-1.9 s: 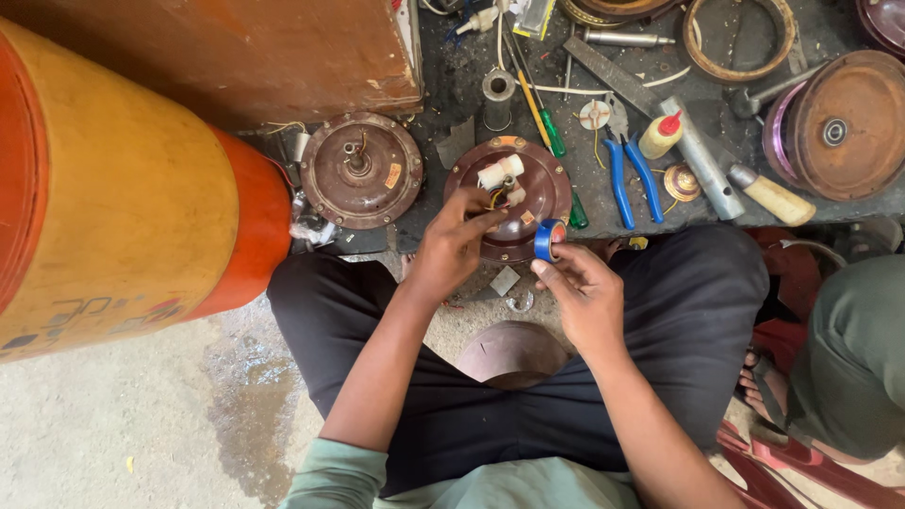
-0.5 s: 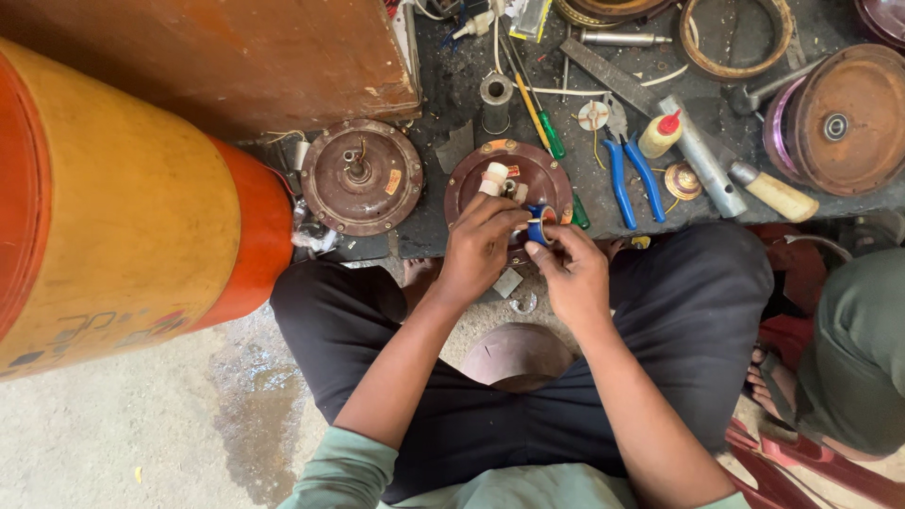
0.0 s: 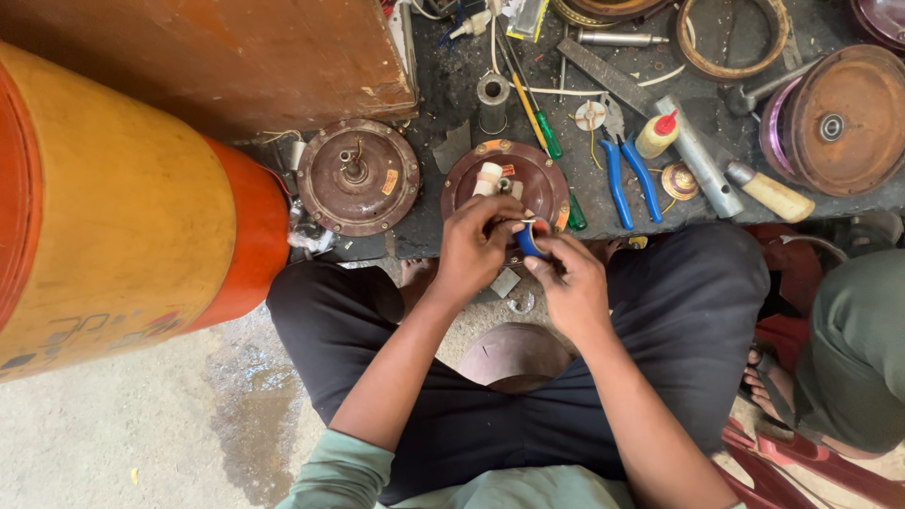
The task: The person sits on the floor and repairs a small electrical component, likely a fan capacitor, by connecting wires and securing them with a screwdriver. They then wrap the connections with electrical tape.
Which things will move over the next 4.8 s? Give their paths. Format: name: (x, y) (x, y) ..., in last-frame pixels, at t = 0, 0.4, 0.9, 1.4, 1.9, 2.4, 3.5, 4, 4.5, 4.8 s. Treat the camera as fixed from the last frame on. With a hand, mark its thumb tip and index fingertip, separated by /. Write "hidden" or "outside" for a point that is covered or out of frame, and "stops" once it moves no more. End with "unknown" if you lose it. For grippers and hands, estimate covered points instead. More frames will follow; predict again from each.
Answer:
blue electrical tape roll: (534, 239) (533, 209) (520, 248) (523, 249) (517, 261) (522, 257) (530, 266) (537, 280) (573, 232) (609, 188)
left hand: (506, 225)/(516, 209) (500, 234)/(515, 196) (492, 230)/(510, 219) (500, 227)/(509, 218) (507, 230)/(514, 222) (513, 237)/(514, 226) (510, 230)/(518, 222) (510, 233)/(511, 225) (493, 232)/(497, 225) (489, 234)/(500, 216)
right hand: (528, 262)/(536, 245) (569, 246)/(553, 214) (525, 273)/(541, 207) (515, 270)/(544, 221) (509, 279)/(534, 222) (515, 277)/(541, 222) (515, 248)/(510, 245) (525, 272)/(522, 274) (580, 211)/(556, 217) (603, 189)/(604, 169)

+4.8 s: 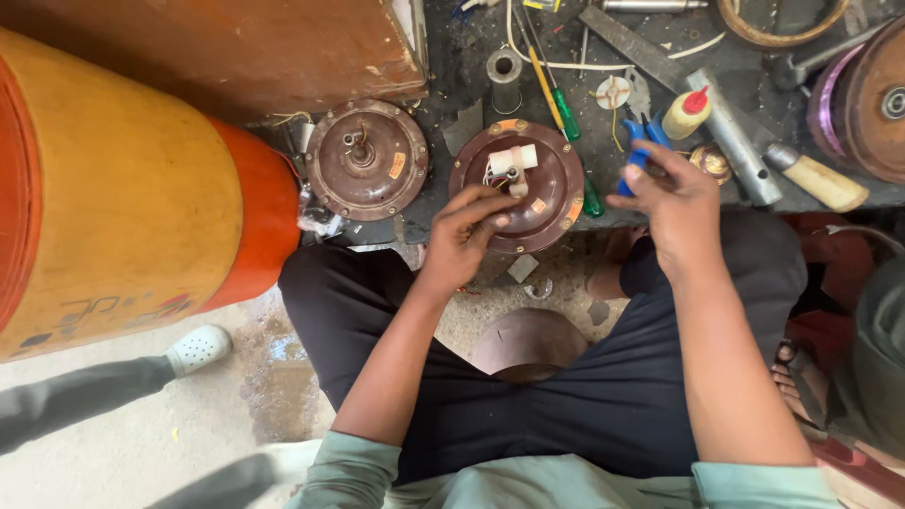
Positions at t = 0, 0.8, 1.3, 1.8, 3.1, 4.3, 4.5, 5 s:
blue electrical tape roll: (633, 171) (610, 160) stops
left hand: (503, 219)/(515, 200) (503, 218)/(510, 197) (511, 218)/(515, 194) (510, 217)/(518, 192) (510, 206)/(497, 209) (507, 188)/(471, 133) (532, 189)/(543, 124) (515, 153)/(499, 154)
right hand: (627, 172)/(631, 150) (514, 229)/(520, 214) (533, 216)/(529, 222) (522, 225)/(530, 220) (535, 204)/(531, 180) (571, 201)/(585, 161) (584, 199)/(604, 170) (596, 183)/(585, 181)

